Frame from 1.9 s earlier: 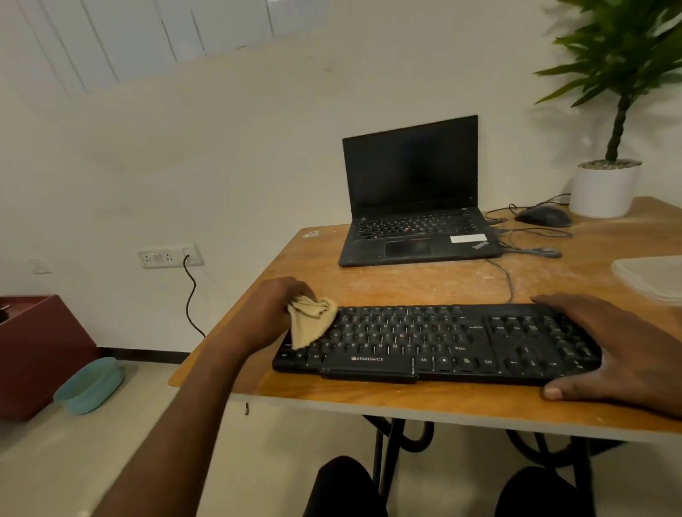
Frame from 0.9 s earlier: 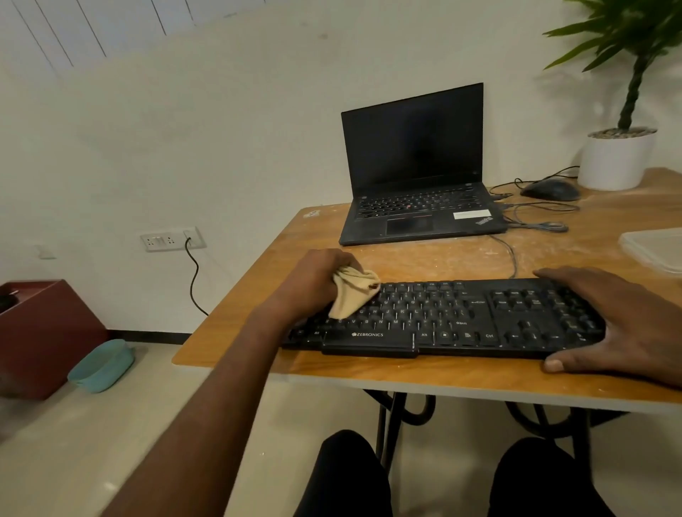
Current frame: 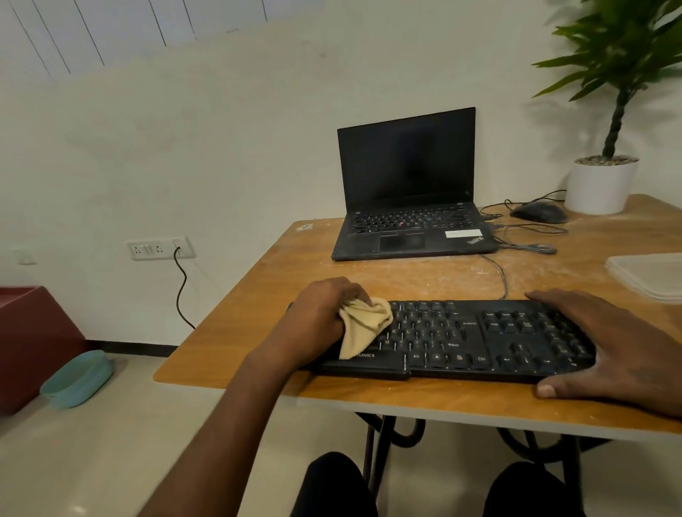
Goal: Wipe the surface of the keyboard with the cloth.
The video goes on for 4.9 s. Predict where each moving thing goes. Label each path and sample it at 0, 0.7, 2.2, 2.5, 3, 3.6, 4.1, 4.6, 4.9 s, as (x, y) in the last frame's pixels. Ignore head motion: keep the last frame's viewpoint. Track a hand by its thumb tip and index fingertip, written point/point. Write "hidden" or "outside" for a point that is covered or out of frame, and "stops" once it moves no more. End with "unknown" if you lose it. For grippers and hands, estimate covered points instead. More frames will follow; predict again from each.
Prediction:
beige cleaning cloth: (363, 324) (352, 332) (301, 355) (380, 365) (336, 371) (326, 369) (318, 354) (352, 343) (321, 342)
left hand: (342, 312)/(369, 302) (325, 319)/(357, 311) (280, 352)/(313, 336) (366, 357)/(389, 343) (330, 374)/(348, 356) (315, 371)/(339, 353) (299, 345)/(327, 335) (339, 331)/(360, 319) (302, 333)/(329, 320)

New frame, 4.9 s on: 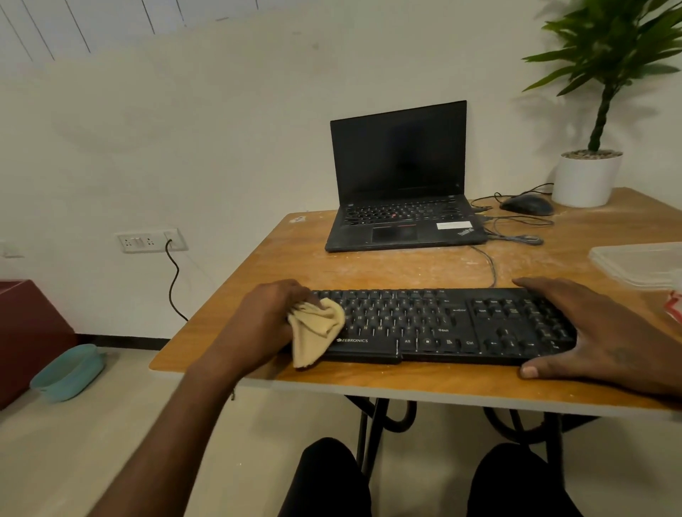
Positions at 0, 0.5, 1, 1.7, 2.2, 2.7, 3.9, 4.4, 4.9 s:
beige cleaning cloth: (315, 329) (309, 318) (371, 299) (372, 293) (342, 299) (340, 296) (392, 300) (376, 302) (347, 305)
left hand: (297, 321)/(323, 308) (285, 309)/(312, 299) (360, 288)/(375, 283) (363, 283)/(379, 277) (325, 287)/(345, 280) (318, 285)/(343, 279) (377, 286)/(398, 281) (359, 289)/(381, 283) (320, 295)/(349, 284)
right hand: (525, 375)/(511, 275) (526, 376)/(512, 275) (526, 378)/(513, 276) (526, 376)/(512, 273) (532, 377)/(516, 268) (541, 377)/(528, 267) (542, 377)/(524, 272) stops

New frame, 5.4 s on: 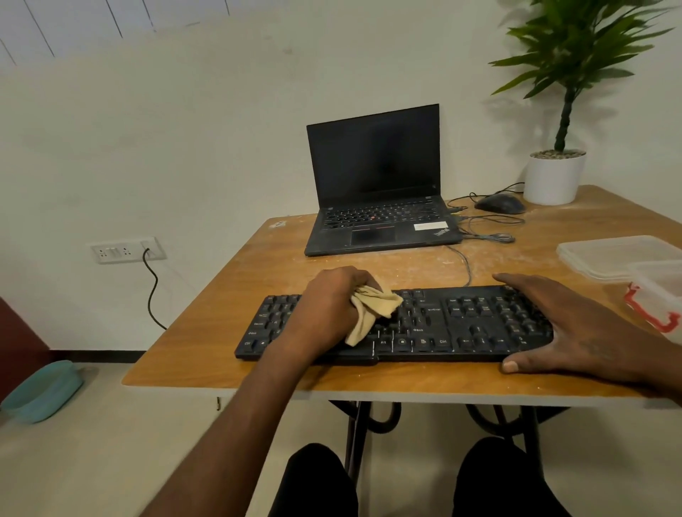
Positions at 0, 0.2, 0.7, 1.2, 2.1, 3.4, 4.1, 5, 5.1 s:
beige cleaning cloth: (371, 309) (331, 315) (381, 317) (339, 324) (375, 331) (315, 357) (319, 356) (374, 343) (360, 344)
left hand: (359, 300)/(377, 292) (307, 304)/(335, 295) (367, 310)/(386, 300) (313, 317)/(344, 302) (354, 322)/(377, 306) (290, 363)/(320, 342) (302, 361)/(328, 340) (348, 334)/(377, 317) (333, 339)/(363, 322)

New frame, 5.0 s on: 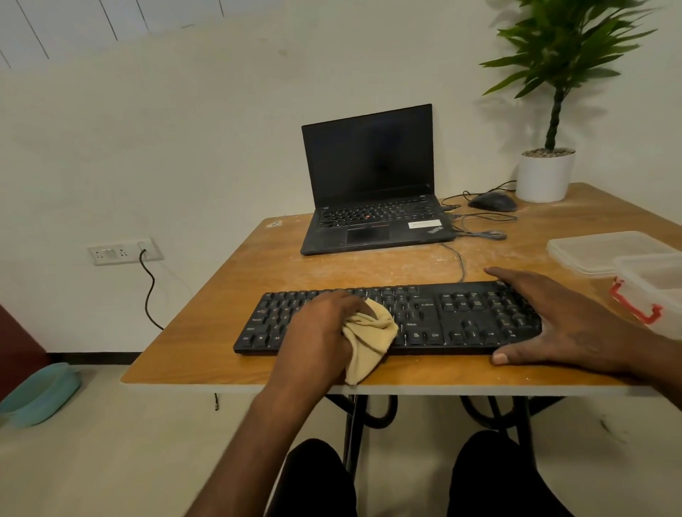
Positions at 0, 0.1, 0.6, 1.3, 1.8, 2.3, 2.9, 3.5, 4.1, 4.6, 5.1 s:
beige cleaning cloth: (369, 338) (355, 338) (384, 337) (390, 331) (369, 324) (334, 303) (359, 298) (406, 294) (429, 296) (386, 300) (409, 303)
left hand: (344, 330)/(372, 312) (329, 334)/(358, 317) (364, 327)/(387, 310) (366, 322)/(392, 301) (346, 314)/(371, 298) (308, 294)/(333, 284) (330, 287)/(358, 277) (380, 280)/(406, 274) (411, 282)/(431, 277) (357, 288)/(385, 279) (380, 288)/(407, 280)

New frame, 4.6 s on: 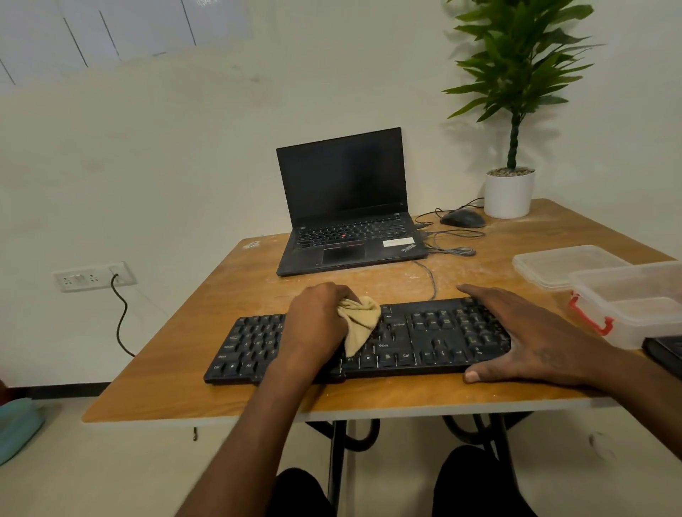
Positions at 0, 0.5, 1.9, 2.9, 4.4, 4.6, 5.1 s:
beige cleaning cloth: (359, 321) (381, 323) (411, 331) (402, 351) (371, 361) (369, 361) (403, 366)
left hand: (330, 310)/(357, 300) (352, 309)/(378, 301) (392, 323)/(412, 311) (375, 339)/(400, 321) (345, 353)/(370, 331) (346, 356)/(372, 334) (377, 355)/(404, 333)

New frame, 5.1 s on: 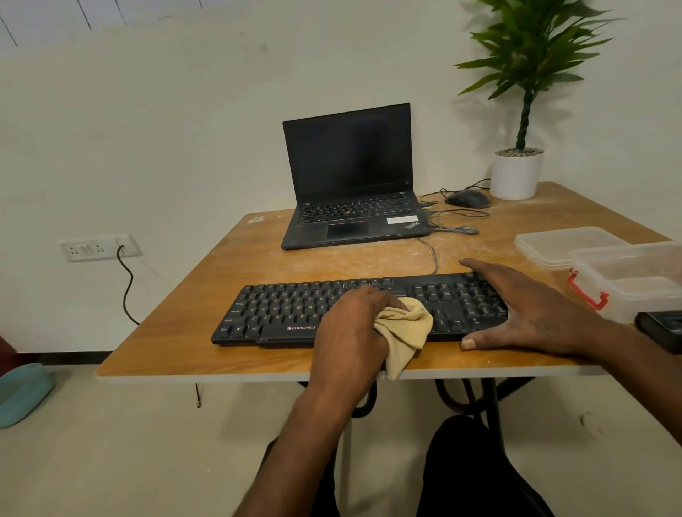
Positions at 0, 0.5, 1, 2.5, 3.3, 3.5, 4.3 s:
beige cleaning cloth: (403, 333) (419, 333) (368, 330) (401, 324) (412, 304) (438, 302) (431, 282)
left hand: (378, 322)/(405, 302) (392, 322)/(418, 301) (342, 323)/(369, 303) (366, 311)/(398, 288) (385, 289)/(407, 276) (418, 286)/(438, 279) (410, 267)/(429, 262)

